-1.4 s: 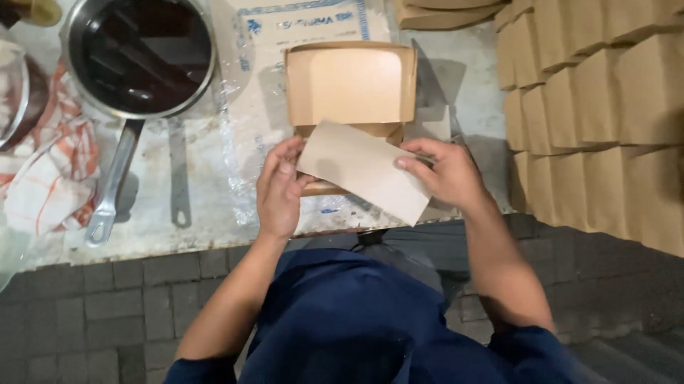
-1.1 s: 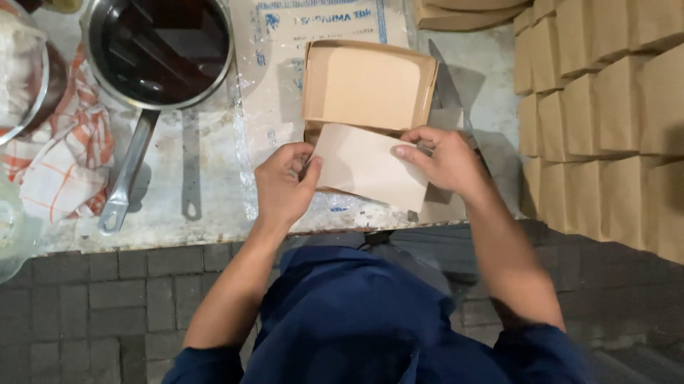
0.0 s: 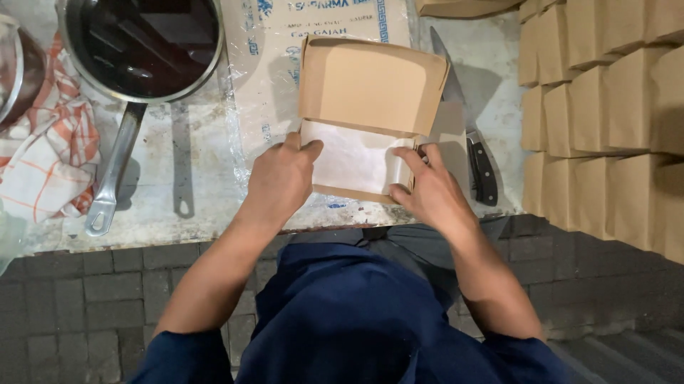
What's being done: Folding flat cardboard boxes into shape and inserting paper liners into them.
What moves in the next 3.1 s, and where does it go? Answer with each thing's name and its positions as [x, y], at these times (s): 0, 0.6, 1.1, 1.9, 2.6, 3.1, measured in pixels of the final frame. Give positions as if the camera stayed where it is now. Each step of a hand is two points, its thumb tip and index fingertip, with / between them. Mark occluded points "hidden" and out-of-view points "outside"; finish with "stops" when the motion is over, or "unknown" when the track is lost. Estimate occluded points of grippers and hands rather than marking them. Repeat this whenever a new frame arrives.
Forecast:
brown cardboard box: [367, 123] [369, 126] [374, 101] [384, 155] [372, 129] [370, 128]
white paper liner: [355, 160] [357, 163] [376, 139] hidden hidden hidden
left hand: [305, 166]/[318, 152] [301, 157]/[305, 143] [315, 94]/[289, 67] [351, 199]/[348, 165] [360, 195]/[348, 175] [361, 196]/[345, 165]
right hand: [394, 192]/[395, 154] [397, 191]/[404, 147] [434, 148]/[462, 109] [402, 147]/[433, 114] [376, 191]/[374, 167] [364, 187]/[372, 153]

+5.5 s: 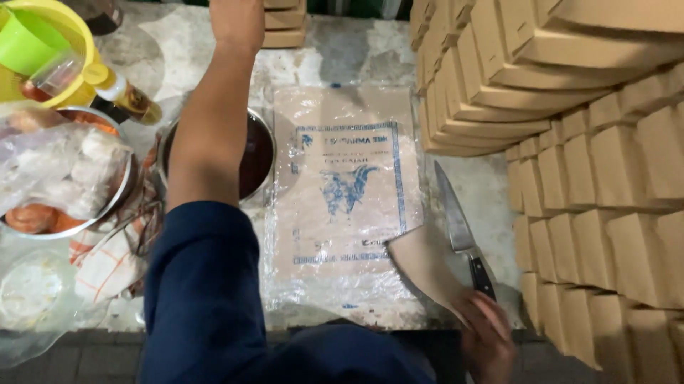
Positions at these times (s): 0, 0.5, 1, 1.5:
thin stack of paper liners: [430, 269] [445, 263] [447, 239] [447, 239]
brown cardboard box: hidden hidden [422, 284] [376, 285]
right hand: [468, 315]/[456, 303] [464, 330]/[460, 295] [419, 331]/[482, 267] [421, 343]/[432, 290]

